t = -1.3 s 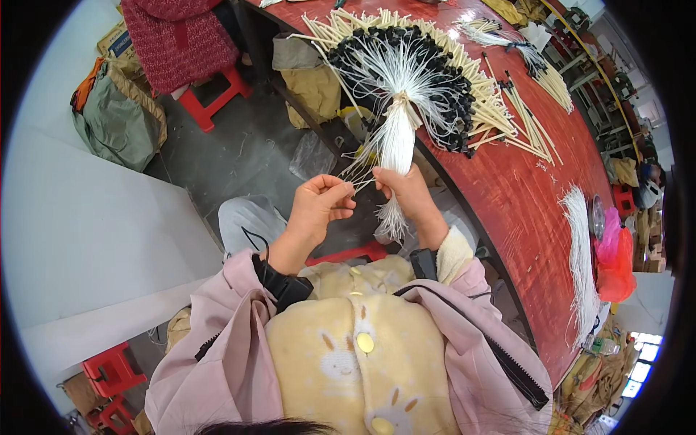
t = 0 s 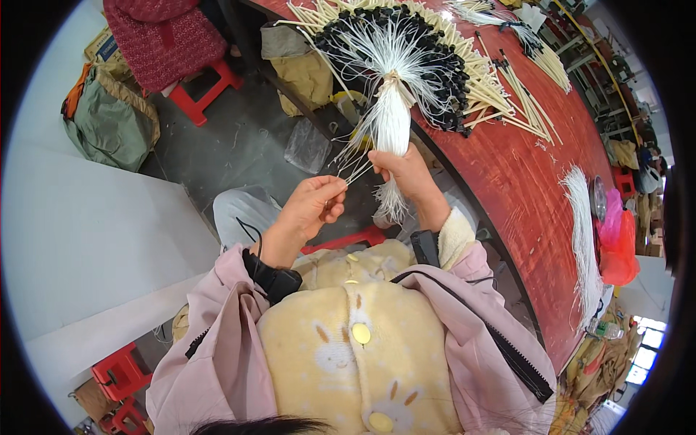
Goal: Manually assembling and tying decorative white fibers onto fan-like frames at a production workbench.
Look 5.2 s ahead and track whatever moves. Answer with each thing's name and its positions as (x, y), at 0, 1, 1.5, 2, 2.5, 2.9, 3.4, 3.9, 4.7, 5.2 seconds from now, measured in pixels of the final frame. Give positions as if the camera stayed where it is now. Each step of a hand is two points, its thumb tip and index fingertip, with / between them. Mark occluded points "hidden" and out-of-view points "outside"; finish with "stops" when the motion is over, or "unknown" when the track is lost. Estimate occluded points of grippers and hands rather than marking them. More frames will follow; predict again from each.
left hand: (344, 180)/(345, 188) (315, 149)/(319, 150) (318, 167)/(317, 168) (318, 159)/(318, 158) (368, 179)/(368, 180) (368, 187)/(367, 183) (347, 163)/(348, 158) (356, 162)/(353, 164) (361, 164)/(357, 167) (352, 161)/(349, 161)

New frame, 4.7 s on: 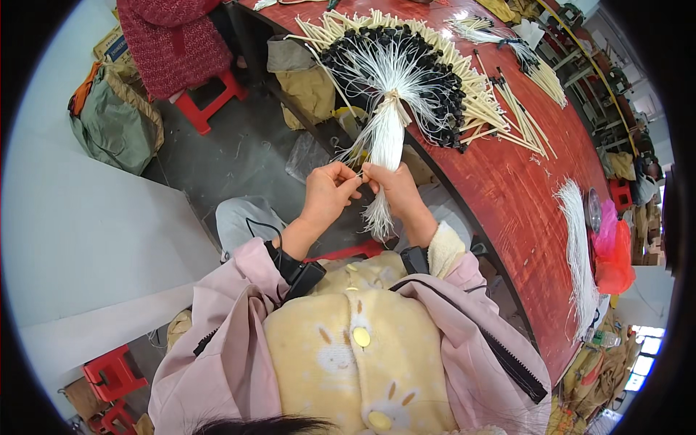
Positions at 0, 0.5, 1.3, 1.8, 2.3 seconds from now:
left hand: (360, 178)/(356, 182) (351, 176)/(349, 176) (344, 187)/(349, 194) (348, 193)/(352, 199) (320, 173)/(318, 177)

